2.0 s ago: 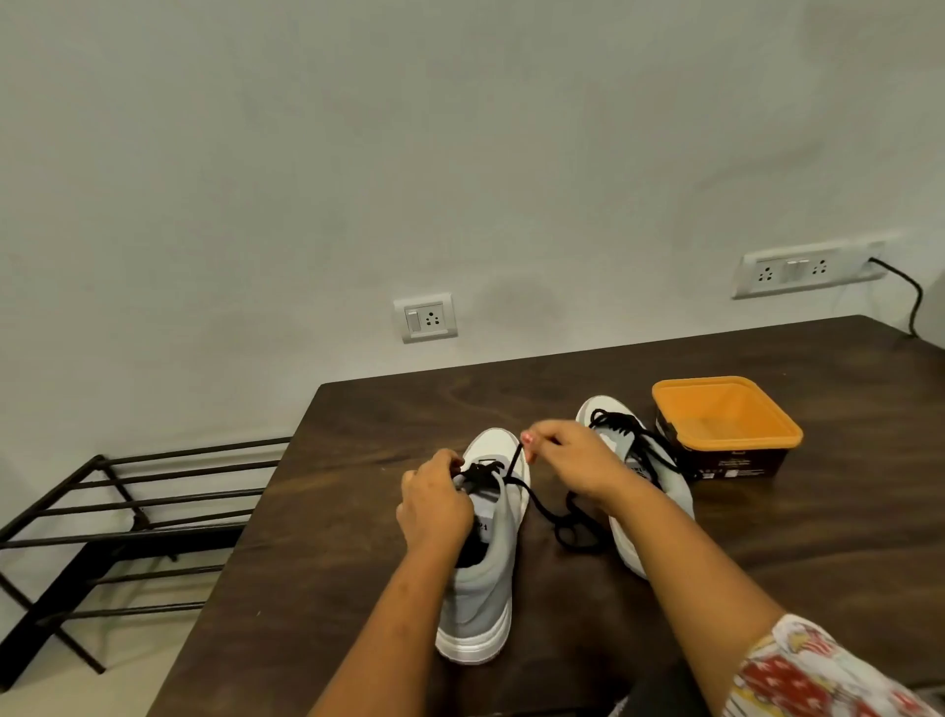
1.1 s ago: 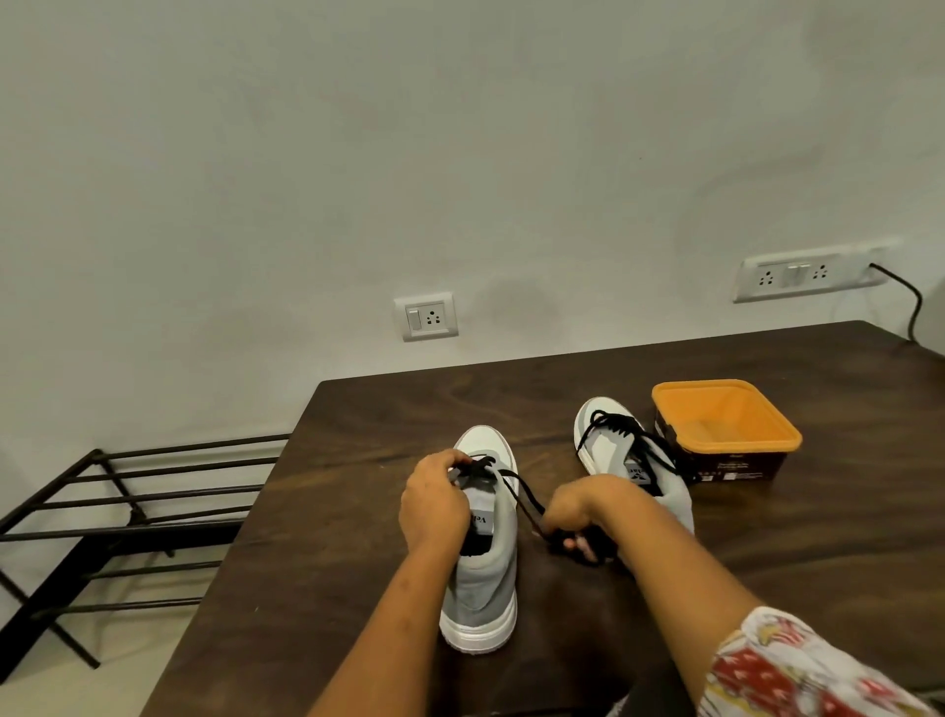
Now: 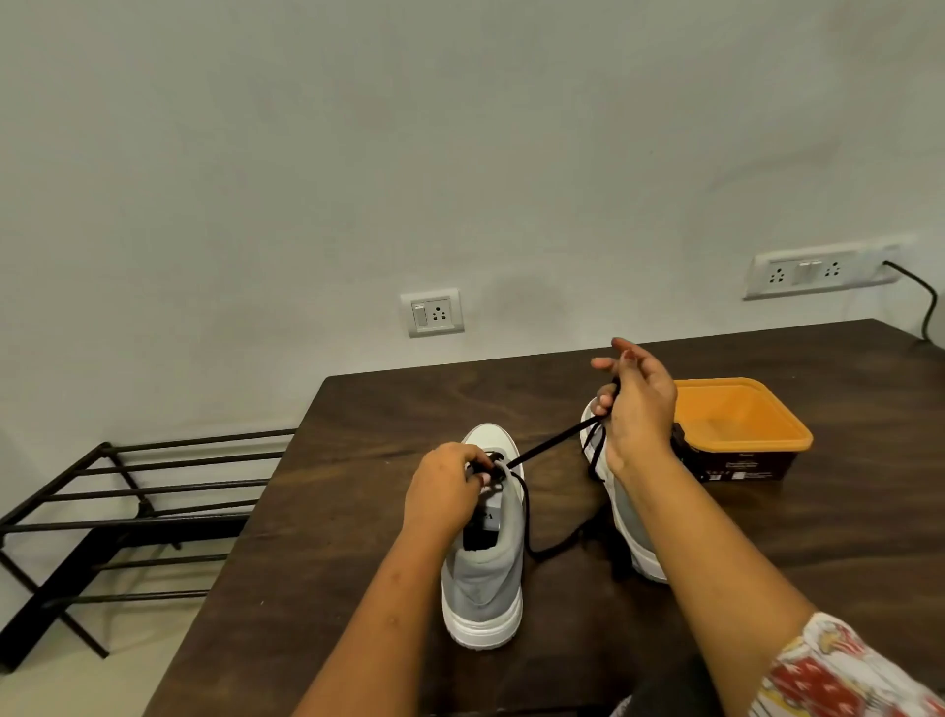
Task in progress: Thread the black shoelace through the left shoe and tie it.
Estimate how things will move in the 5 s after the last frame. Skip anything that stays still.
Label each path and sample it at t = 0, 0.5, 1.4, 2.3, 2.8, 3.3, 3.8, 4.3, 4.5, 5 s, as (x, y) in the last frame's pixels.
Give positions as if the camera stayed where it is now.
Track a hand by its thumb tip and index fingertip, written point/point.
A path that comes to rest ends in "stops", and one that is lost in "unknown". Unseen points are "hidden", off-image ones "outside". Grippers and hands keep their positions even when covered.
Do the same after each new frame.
grey and white sneaker: (486, 540) (490, 552) (494, 561) (490, 556) stops
black shoelace: (517, 463) (522, 469) (538, 484) (472, 478) (469, 478) (469, 479) (462, 482) (448, 487) (461, 485) (441, 471)
left hand: (482, 471)/(495, 465) (511, 457)/(509, 440) (549, 486)/(549, 475) (459, 500)/(461, 501) (456, 498)/(468, 497) (461, 489)/(469, 491) (438, 471)/(444, 478) (332, 441)/(343, 431) (455, 476)/(451, 504) (352, 411)/(369, 410)
right hand: (628, 355)/(612, 343) (487, 392)/(474, 410) (514, 417)/(500, 436) (481, 479)/(478, 473) (482, 479)/(476, 464) (470, 478)/(459, 471) (459, 468)/(459, 471) (446, 483)/(464, 481) (456, 482)/(465, 480) (449, 479)/(463, 480)

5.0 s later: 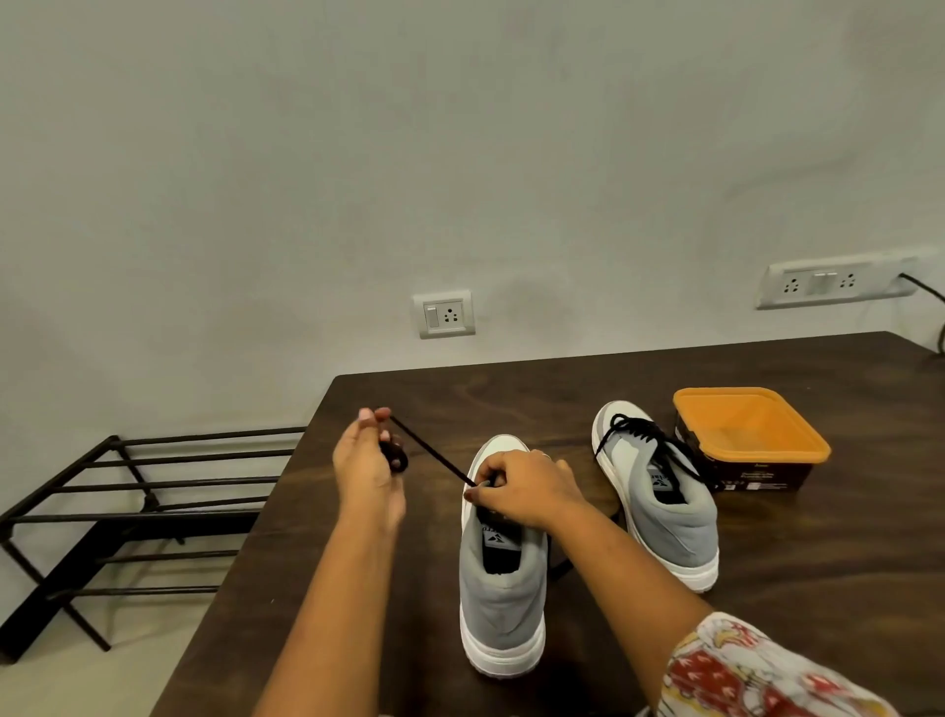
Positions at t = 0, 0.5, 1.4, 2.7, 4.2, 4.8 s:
black shoelace: (458, 473) (469, 483) (483, 487) (510, 482) (518, 464) (476, 445)
left hand: (369, 410)/(387, 410) (467, 503)/(465, 477) (376, 462)/(398, 448) (490, 481)/(497, 469) (519, 456)/(522, 441) (448, 405)/(461, 407)
right hand: (465, 482)/(478, 483) (465, 484)/(475, 479) (490, 511)/(498, 474) (543, 473)/(532, 473) (505, 408)/(503, 435) (484, 446)/(481, 448)

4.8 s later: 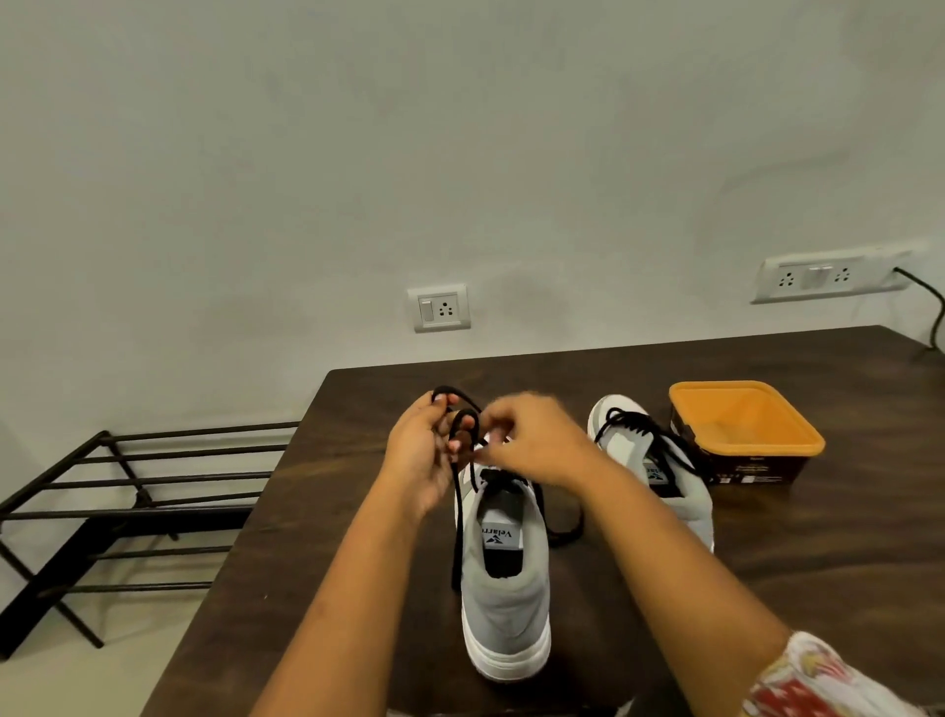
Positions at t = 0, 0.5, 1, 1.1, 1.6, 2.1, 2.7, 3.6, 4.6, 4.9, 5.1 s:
black shoelace: (472, 439) (479, 439) (461, 441) (462, 444) (459, 461) (503, 463) (495, 456) (500, 475) (505, 471) (506, 464) (505, 474)
left hand: (444, 399)/(457, 401) (454, 414)/(482, 414) (429, 385)/(448, 368) (434, 384)/(447, 369) (346, 421)/(333, 424) (493, 462)/(496, 460) (462, 437)/(467, 454) (413, 481)/(416, 487) (443, 460)/(453, 475) (469, 415)/(487, 436) (463, 411)/(479, 434)
right hand: (481, 441)/(477, 442) (478, 371)/(457, 370) (464, 451)/(490, 369) (465, 473)/(454, 449) (504, 467)/(477, 442) (520, 447)/(491, 398) (523, 454)/(491, 416) (613, 430)/(593, 425) (548, 455)/(546, 474) (524, 404)/(508, 429) (525, 403)/(519, 428)

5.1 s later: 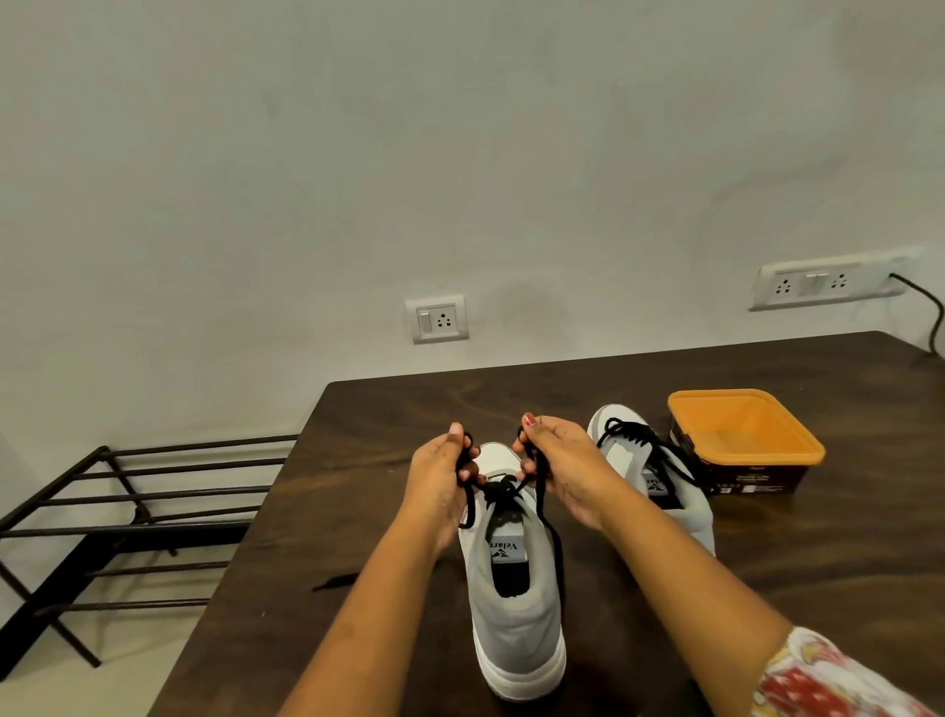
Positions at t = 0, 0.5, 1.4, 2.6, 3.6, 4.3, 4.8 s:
left hand: (459, 425)/(475, 448) (461, 444)/(481, 462) (507, 440)/(527, 421) (505, 457)/(510, 457) (510, 454)/(514, 468) (488, 434)/(488, 458) (488, 438)/(496, 455)
right hand: (521, 416)/(516, 441) (537, 441)/(537, 465) (499, 446)/(486, 458) (509, 451)/(503, 449) (509, 460)/(477, 444) (492, 492)/(488, 485) (521, 425)/(495, 441)

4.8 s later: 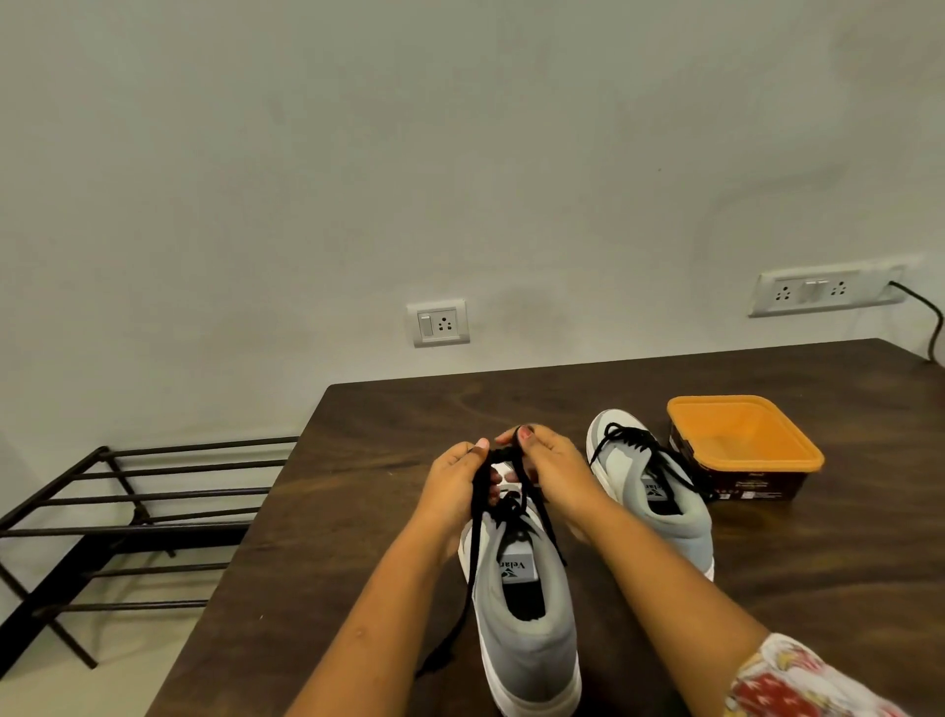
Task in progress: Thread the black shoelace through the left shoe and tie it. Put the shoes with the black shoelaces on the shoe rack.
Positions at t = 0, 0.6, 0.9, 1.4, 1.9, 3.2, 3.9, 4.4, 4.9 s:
grey and white sneaker: (521, 593) (521, 593) (521, 593) (521, 593) (521, 593) (545, 631) (547, 544) (539, 547) (516, 555)
grey and white sneaker: (656, 494) (656, 494) (656, 494) (656, 494) (656, 494) (649, 501) (595, 511) (588, 518) (588, 525)
black shoelace: (505, 476) (509, 475) (507, 491) (494, 510) (504, 521) (500, 509) (515, 461) (514, 455) (507, 463)
left hand: (488, 442)/(496, 460) (455, 438)/(461, 457) (451, 443)/(445, 465) (432, 464)/(417, 488) (491, 521)/(461, 525) (531, 558)/(484, 489) (487, 493)/(489, 475) (507, 475)/(495, 459) (524, 554)/(510, 524)
right hand: (521, 429)/(495, 445) (585, 415)/(569, 425) (602, 425)/(585, 437) (601, 447)/(590, 462) (553, 433)/(547, 466) (645, 512)/(652, 488) (576, 514)/(572, 516) (547, 563)/(560, 506) (559, 554)/(557, 481)

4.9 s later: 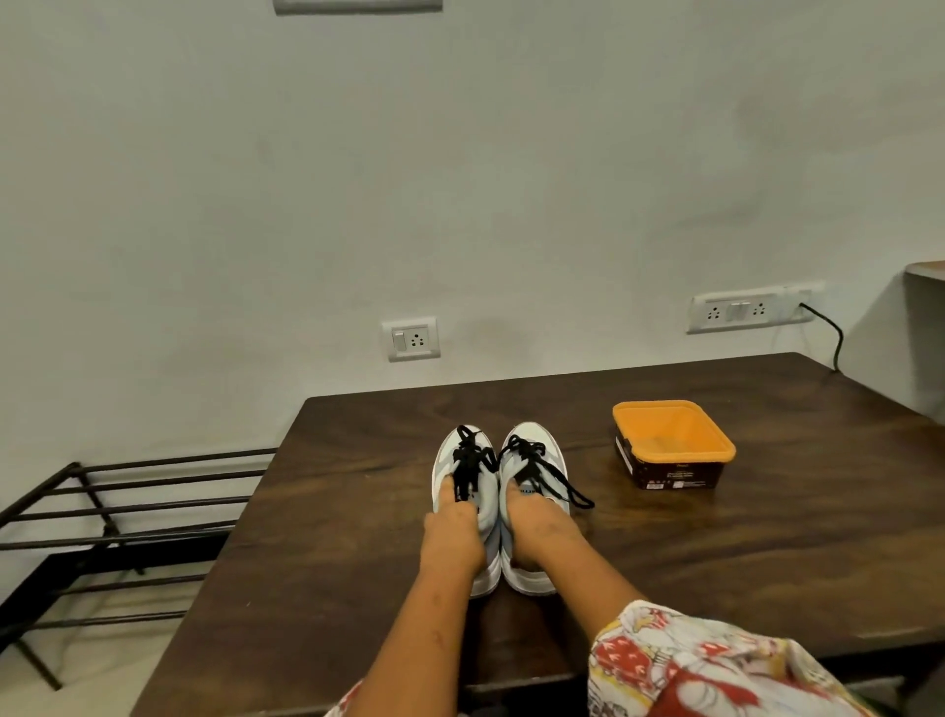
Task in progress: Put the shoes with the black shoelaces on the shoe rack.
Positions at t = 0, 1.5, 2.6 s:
grey and white sneaker: (467, 507) (224, 410) (163, 441)
grey and white sneaker: (534, 503) (281, 420) (233, 448)
black shoelace: (471, 460) (223, 400) (185, 441)
left hand: (486, 537)/(474, 513) (227, 481)/(220, 469) (165, 502)/(166, 496)
right hand: (515, 535)/(514, 473) (265, 460)/(263, 423) (202, 498)/(212, 459)

